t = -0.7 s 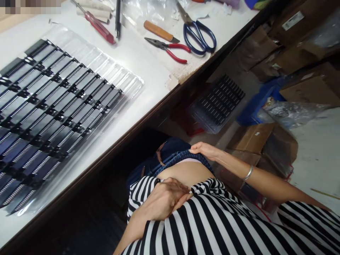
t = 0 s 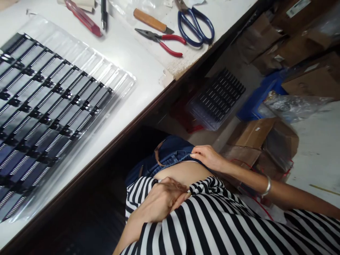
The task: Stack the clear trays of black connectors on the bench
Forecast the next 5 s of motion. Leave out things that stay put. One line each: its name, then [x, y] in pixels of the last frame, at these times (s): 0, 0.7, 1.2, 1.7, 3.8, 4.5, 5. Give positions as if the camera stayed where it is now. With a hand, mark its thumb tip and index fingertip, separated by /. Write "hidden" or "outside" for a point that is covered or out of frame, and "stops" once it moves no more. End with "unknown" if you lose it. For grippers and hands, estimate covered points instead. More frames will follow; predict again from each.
left hand: [188, 194]/[189, 203] [186, 197]/[190, 205] [193, 207]/[196, 199] [200, 208]/[204, 194] unknown
right hand: [190, 155]/[194, 159] [194, 161]/[193, 161] [171, 162]/[175, 164] [173, 176]/[172, 176] unknown

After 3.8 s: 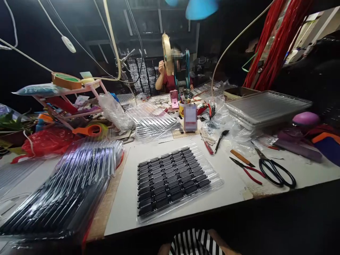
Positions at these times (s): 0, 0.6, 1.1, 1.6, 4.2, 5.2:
clear tray of black connectors: [174, 179] [174, 179] [174, 179] [178, 175] [180, 175] [178, 187]

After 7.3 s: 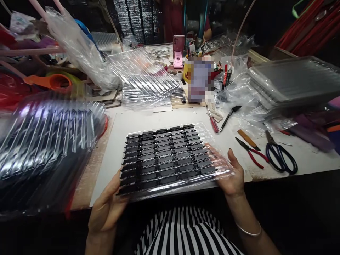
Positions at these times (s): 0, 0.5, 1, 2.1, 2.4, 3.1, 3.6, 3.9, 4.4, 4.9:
clear tray of black connectors: [170, 159] [170, 155] [173, 153] [172, 151] [172, 149] [165, 148] stops
left hand: [121, 178]/[124, 162] [128, 178]/[127, 161] [126, 180]/[126, 164] [121, 176]/[123, 161] [113, 179]/[118, 165] [115, 179]/[119, 164] [112, 179]/[118, 169] [114, 180]/[124, 175] [115, 180]/[126, 171] [112, 179]/[124, 175]
right hand: [226, 149]/[206, 144] [222, 149]/[206, 143] [227, 150]/[207, 146] [224, 153]/[209, 148] [224, 154]/[207, 148] [222, 152]/[207, 147] [223, 158]/[209, 153] [224, 156]/[211, 154] [225, 157]/[214, 158] [225, 157]/[211, 159]

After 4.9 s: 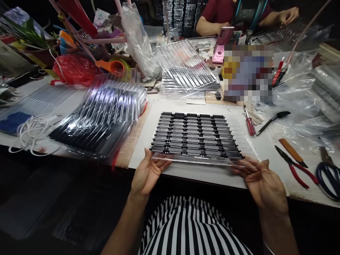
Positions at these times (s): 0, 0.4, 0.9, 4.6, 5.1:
clear tray of black connectors: [200, 136] [199, 135] [200, 135] [194, 145] [194, 145]
left hand: [150, 149]/[159, 148] [150, 149]/[158, 149] [150, 149]/[158, 148] [171, 143]/[160, 124] [171, 134]/[162, 118]

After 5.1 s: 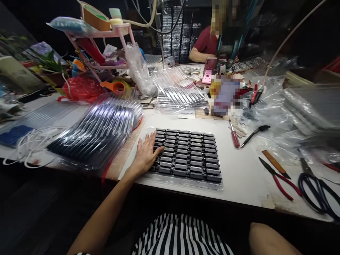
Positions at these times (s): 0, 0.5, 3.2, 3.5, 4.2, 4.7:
empty clear ribbed tray: [105, 124] [105, 124] [82, 153] [160, 152] [177, 150] [175, 150]
left hand: [162, 145]/[154, 131] [134, 138]/[140, 135] unknown

